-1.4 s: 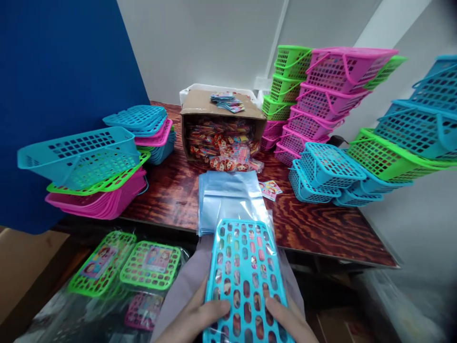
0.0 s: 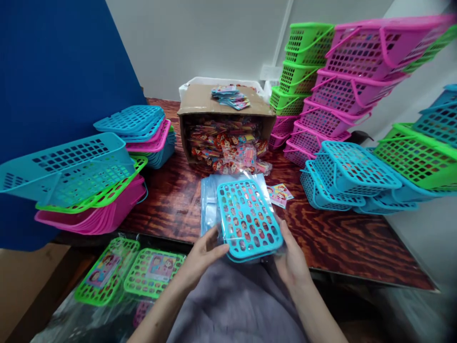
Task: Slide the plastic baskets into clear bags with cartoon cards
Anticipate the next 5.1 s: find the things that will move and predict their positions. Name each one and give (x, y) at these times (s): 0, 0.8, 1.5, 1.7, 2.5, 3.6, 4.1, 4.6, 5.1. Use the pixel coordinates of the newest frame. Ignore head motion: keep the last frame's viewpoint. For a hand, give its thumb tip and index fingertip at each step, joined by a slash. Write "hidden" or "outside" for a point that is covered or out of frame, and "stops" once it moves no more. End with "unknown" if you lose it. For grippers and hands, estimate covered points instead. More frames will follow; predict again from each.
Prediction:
blue lidded plastic basket: (248, 219) (246, 219) (244, 216) (243, 210) stops
pink cartoon card: (282, 192) (282, 192) (282, 192) (282, 192) (282, 192) (282, 192) (282, 193) (279, 196) (258, 295)
left hand: (228, 244)/(227, 221) (219, 261)/(224, 261) (218, 254)/(214, 246) (217, 262)/(225, 260) (222, 259)/(204, 235) (239, 241)/(222, 217) (214, 254)/(210, 232) (216, 258)/(230, 250) (223, 251)/(235, 250)
right hand: (282, 219)/(269, 212) (255, 252)/(255, 242) (268, 255)/(265, 247) (278, 267)/(274, 263) (269, 254)/(280, 243) (272, 248)/(271, 252) (285, 203)/(284, 202) (285, 187)/(288, 190) (275, 279)/(281, 290)

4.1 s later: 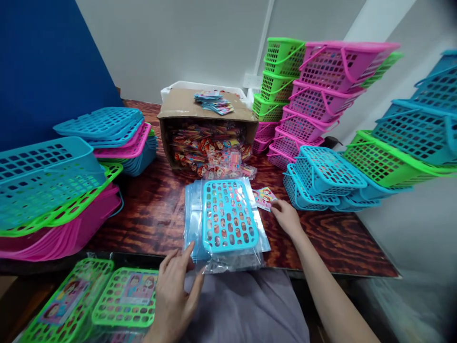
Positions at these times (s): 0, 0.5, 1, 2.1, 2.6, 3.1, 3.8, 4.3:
pink cartoon card: (267, 196) (264, 199) (243, 311) (231, 237) (230, 226) (228, 209) stops
left hand: (199, 268)/(193, 244) (200, 272)/(215, 262) (207, 265)/(220, 262) (207, 266)/(218, 265) (208, 267)/(217, 266) (204, 268)/(214, 266) (190, 213)/(190, 208) (215, 203)/(218, 210)
right hand: (270, 207)/(270, 205) (270, 190)/(272, 193) (263, 289)/(269, 299) (255, 258)/(254, 249) (213, 275)/(221, 240) (212, 257)/(219, 222) (274, 267)/(270, 248) (245, 213)/(241, 208)

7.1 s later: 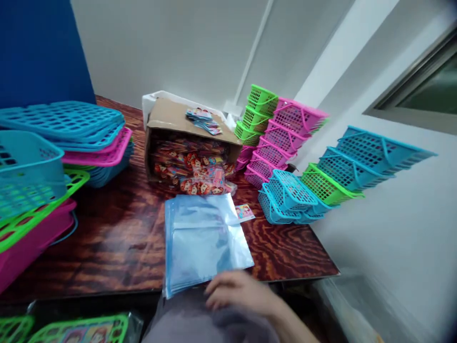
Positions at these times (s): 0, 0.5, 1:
right hand: (213, 293)/(210, 291) (280, 228)/(277, 229) (308, 199)/(307, 207)

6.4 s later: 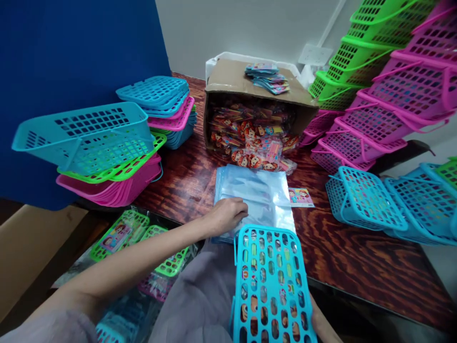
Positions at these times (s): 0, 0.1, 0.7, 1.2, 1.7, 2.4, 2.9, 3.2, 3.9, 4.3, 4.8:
clear plastic bag: (257, 198) (257, 200) (258, 198) (256, 197) (263, 200) (261, 201) (259, 202) (260, 200) (260, 197) (263, 193) (272, 197)
left hand: (246, 213)/(244, 218) (247, 212)/(246, 217) (252, 208)/(248, 214) (243, 223)/(240, 228) (242, 224)/(243, 228) (218, 235)/(220, 220) (241, 234)/(234, 222) (240, 228)/(241, 214) (250, 222)/(257, 218) (273, 208)/(279, 203) (241, 228)/(245, 226)

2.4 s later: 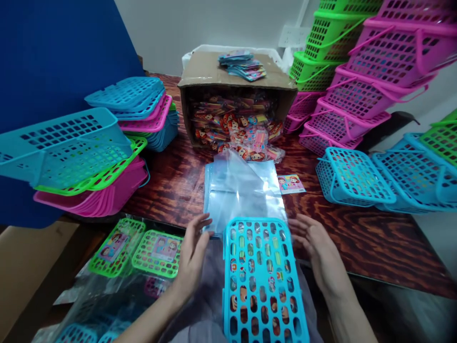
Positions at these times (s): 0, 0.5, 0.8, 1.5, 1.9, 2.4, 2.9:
clear plastic bag: (246, 192) (246, 193) (245, 191) (245, 188) (248, 184) (255, 187) (253, 199)
left hand: (204, 231)/(207, 217) (228, 227)/(223, 217) (225, 221)/(227, 208) (234, 214)/(242, 210) (259, 198)/(264, 192) (225, 222)/(230, 219) (207, 246)/(211, 231)
right hand: (311, 226)/(298, 218) (292, 222)/(279, 215) (288, 219)/(280, 211) (273, 217)/(269, 221) (279, 201)/(277, 208) (291, 236)/(280, 230) (297, 273)/(286, 267)

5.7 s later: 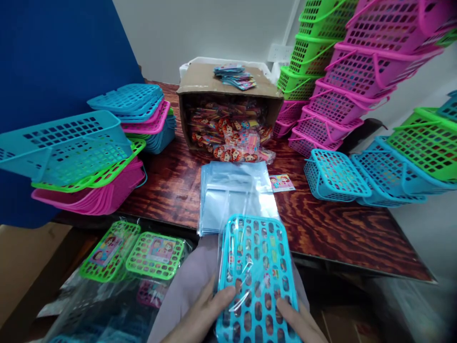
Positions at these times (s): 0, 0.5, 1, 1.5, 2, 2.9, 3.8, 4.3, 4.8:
blue lidded plastic basket: (257, 279) (254, 231) (243, 192) stops
clear plastic bag: (254, 260) (253, 214) (244, 184) (244, 188) (245, 186) (244, 192) (244, 192) (246, 195) (248, 195)
left hand: (233, 284)/(236, 259) (231, 239)/(234, 221) (218, 199)/(216, 190) (224, 220)/(225, 211) (241, 220)/(243, 221) (219, 229)/(219, 221) (222, 219)/(220, 205) (211, 219)/(210, 200) (207, 228)/(208, 209)
right hand: (279, 293)/(267, 274) (278, 247)/(268, 229) (262, 221)/(274, 200) (279, 231)/(270, 225) (257, 215)/(254, 206) (274, 227)/(275, 218) (277, 224)/(277, 214) (273, 230)/(281, 229) (240, 238)/(236, 225)

